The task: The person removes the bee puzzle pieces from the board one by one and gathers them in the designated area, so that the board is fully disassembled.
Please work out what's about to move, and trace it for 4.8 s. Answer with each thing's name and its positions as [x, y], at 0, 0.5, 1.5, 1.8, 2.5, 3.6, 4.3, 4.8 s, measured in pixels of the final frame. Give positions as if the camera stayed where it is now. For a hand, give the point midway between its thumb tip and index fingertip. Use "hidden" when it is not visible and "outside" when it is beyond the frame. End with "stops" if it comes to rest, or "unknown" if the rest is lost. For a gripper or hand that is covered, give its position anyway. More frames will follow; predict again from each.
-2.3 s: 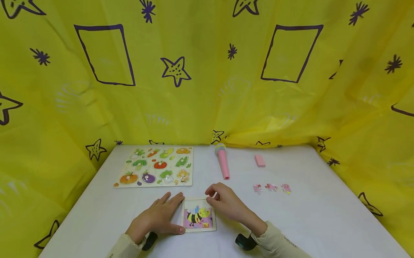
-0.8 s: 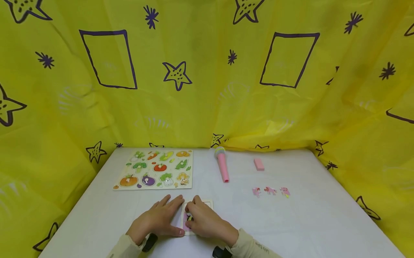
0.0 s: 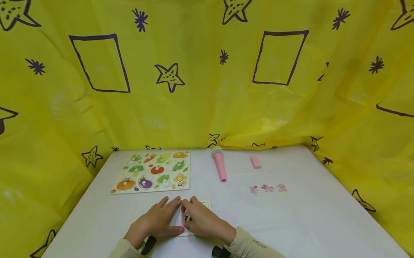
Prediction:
pink puzzle piece with bee tail: [186, 216] [184, 215] [203, 210] [215, 206] [239, 199] [258, 201] stops
right hand: [186, 220] [184, 219] [204, 210] [216, 208] [242, 200] [263, 199] stops

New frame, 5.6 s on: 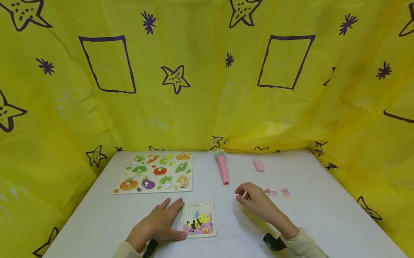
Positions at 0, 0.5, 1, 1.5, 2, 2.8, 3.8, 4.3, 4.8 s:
right hand: [239, 197] [218, 206] [200, 218] [196, 220] [197, 223] [196, 222] [197, 221] [198, 219] [201, 213]

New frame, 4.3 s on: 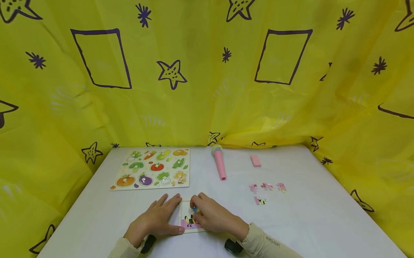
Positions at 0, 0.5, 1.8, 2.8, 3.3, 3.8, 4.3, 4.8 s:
puzzle piece with blue wings and stripes: [196, 211] [197, 211] [259, 202] [273, 203] [274, 201] [272, 198] stops
right hand: [195, 214] [198, 208] [260, 198] [275, 202] [276, 199] stops

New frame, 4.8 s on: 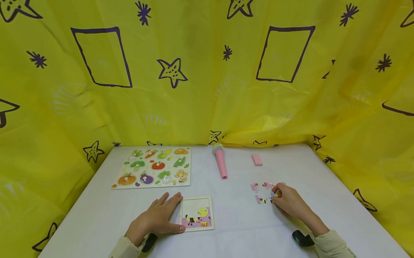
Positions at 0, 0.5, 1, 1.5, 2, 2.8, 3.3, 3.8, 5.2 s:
right hand: [276, 197] [276, 197] [269, 192] [240, 194] [215, 205] [202, 215] [204, 215] [203, 215] [203, 211]

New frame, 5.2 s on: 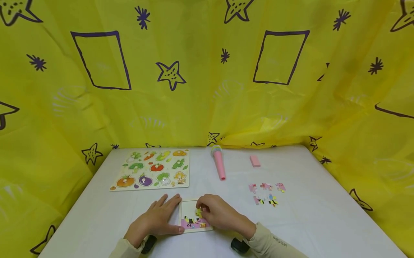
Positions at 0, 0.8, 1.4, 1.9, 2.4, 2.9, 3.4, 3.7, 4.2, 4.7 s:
puzzle piece with yellow bee face: [200, 212] [209, 208] [227, 205] [245, 199] [262, 195] [280, 192] [286, 196] [286, 197] stops
right hand: [202, 212] [212, 205] [231, 203] [249, 198] [266, 192] [283, 189] [289, 193] [289, 195] [292, 198] [292, 198]

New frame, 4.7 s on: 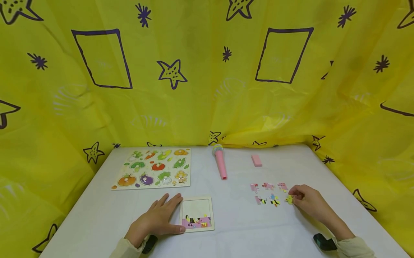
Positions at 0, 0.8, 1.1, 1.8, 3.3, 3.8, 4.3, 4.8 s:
right hand: [294, 199] [293, 199] [292, 198] [274, 192] [194, 219] [190, 225] [190, 224] [187, 226]

